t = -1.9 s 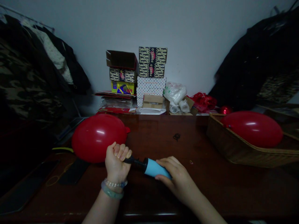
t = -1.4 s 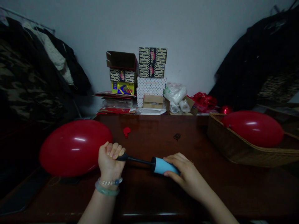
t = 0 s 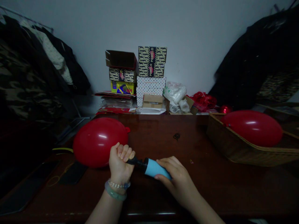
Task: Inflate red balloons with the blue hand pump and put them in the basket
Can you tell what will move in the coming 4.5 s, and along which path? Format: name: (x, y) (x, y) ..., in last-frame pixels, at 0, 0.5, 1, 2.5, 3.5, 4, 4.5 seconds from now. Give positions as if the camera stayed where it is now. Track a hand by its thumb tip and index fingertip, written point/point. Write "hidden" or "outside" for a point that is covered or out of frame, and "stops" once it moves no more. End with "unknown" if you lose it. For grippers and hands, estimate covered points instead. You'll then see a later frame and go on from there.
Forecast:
inflated red balloon: (100, 142) (77, 146) (94, 142) (92, 140) (99, 137) (75, 147) (103, 139)
blue hand pump: (153, 168) (159, 167) (156, 167) (152, 168) (152, 169) (161, 168) (155, 169)
left hand: (122, 143)/(117, 157) (108, 141)/(104, 155) (120, 143)/(115, 157) (120, 143)/(115, 157) (123, 143)/(120, 157) (107, 141)/(101, 155) (124, 144)/(120, 157)
right hand: (157, 176)/(156, 162) (166, 173)/(163, 162) (161, 174)/(159, 163) (157, 177)/(156, 162) (155, 177)/(155, 165) (168, 174)/(166, 164) (159, 176)/(157, 164)

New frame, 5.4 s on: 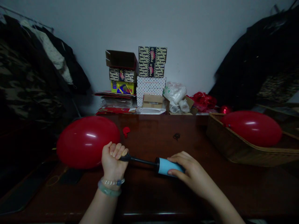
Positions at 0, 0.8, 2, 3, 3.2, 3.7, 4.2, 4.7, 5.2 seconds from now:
inflated red balloon: (88, 142) (72, 143) (98, 143) (97, 138) (107, 133) (115, 132) (114, 132) (132, 129) (126, 142)
blue hand pump: (163, 166) (159, 167) (151, 170) (227, 139) (222, 134) (205, 148) (207, 151) stops
left hand: (115, 143)/(110, 156) (106, 141)/(101, 155) (123, 144)/(121, 157) (125, 143)/(124, 162) (131, 146)/(129, 164) (138, 148)/(135, 165) (138, 149)/(135, 166) (150, 153)/(145, 174) (148, 159)/(144, 181)
right hand: (169, 171)/(167, 162) (166, 174)/(164, 163) (154, 179)/(151, 160) (223, 144)/(235, 135) (219, 139)/(226, 132) (205, 149)/(207, 144) (200, 155)/(199, 150) unknown

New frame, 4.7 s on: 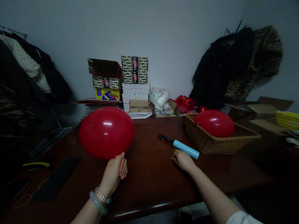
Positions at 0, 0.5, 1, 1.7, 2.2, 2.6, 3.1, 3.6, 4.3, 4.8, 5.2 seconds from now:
inflated red balloon: (107, 133) (102, 145) (113, 145) (101, 142) (119, 136) (119, 143) (118, 140) (127, 143) (127, 180) stops
small yellow rubber band: (171, 158) (170, 157) (169, 156) (139, 165) (132, 170) (131, 175) (133, 169) (127, 167) (143, 153) (139, 160) (140, 161)
left hand: (125, 153)/(119, 172) (124, 159)/(119, 179) (129, 165)/(122, 183) (130, 162)/(131, 174) (130, 165)/(126, 179) (130, 165)/(127, 180) (130, 168)/(128, 183) (120, 165)/(122, 169) (128, 161)/(129, 172) (133, 163)/(133, 173) (130, 163)/(131, 171)

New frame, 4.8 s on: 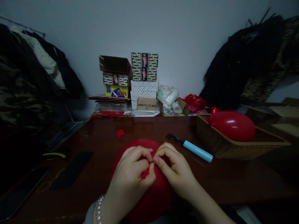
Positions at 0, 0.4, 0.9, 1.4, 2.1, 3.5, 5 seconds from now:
inflated red balloon: (144, 180) (143, 180) (144, 180) (144, 180) (152, 177) (148, 181) (150, 192)
small yellow rubber band: (153, 160) (155, 161) (161, 154) (157, 158) (154, 164) (149, 170) (153, 165)
left hand: (149, 164)/(150, 174) (147, 163)/(148, 172) (148, 164)/(151, 173) (155, 171)/(158, 181) (148, 165)/(149, 182) (141, 173)/(149, 175) (144, 189)/(160, 174)
right hand: (155, 158)/(156, 163) (162, 156)/(161, 163) (170, 153)/(167, 153) (154, 164)/(161, 157) (147, 182)/(150, 144) (151, 176)/(150, 180) (157, 164)/(154, 166)

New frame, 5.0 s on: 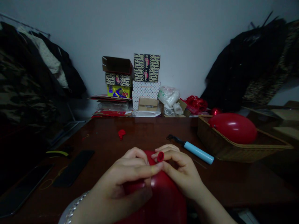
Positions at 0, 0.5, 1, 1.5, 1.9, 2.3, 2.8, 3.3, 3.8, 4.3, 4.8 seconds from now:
inflated red balloon: (153, 190) (149, 185) (150, 186) (149, 186) (147, 186) (150, 182) (147, 172) (153, 182) (153, 182) (152, 182) (152, 180)
small yellow rubber band: (156, 164) (150, 160) (152, 154) (149, 150) (155, 151) (158, 162) (164, 154) (166, 164) (164, 164) (162, 164) (161, 162)
left hand: (148, 186)/(164, 173) (146, 159)/(149, 141) (154, 167)/(160, 161) (151, 163)/(155, 166) (153, 169)/(157, 169) (145, 160)/(151, 162) (150, 165)/(158, 167) (153, 164)/(157, 166) (156, 165)/(160, 167) (159, 166)/(163, 160) (155, 166)/(158, 165)
right hand: (159, 163)/(157, 165) (155, 175)/(150, 176) (158, 165)/(155, 170) (160, 168)/(156, 163) (163, 165)/(152, 161) (166, 163)/(172, 170) (171, 155)/(166, 145) (162, 173)/(159, 154) (162, 164)/(161, 165) (166, 162)/(166, 165) (167, 162)/(166, 164)

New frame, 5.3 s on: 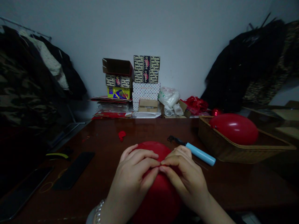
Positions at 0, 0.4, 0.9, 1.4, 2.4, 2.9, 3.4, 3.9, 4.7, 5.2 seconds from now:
inflated red balloon: (150, 183) (143, 156) (143, 150) (146, 148) (149, 149) (149, 148) (154, 143) (196, 143) outside outside
small yellow rubber band: (160, 165) hidden hidden hidden hidden (117, 137) (122, 132) hidden hidden hidden
left hand: (155, 166)/(159, 166) (125, 141)/(125, 137) (111, 136)/(110, 134) (115, 137)/(106, 131) (118, 138)/(117, 135) (113, 137)/(113, 137) (122, 143)/(115, 134) (181, 167)/(183, 142) (289, 157)/outside (273, 135)/(286, 112)
right hand: (162, 168)/(162, 167) (165, 160)/(166, 140) (161, 173)/(175, 133) (164, 170)/(179, 132) (167, 167)/(178, 132) (168, 165)/(178, 132) (171, 162)/(183, 130) (209, 177)/(242, 140) outside outside

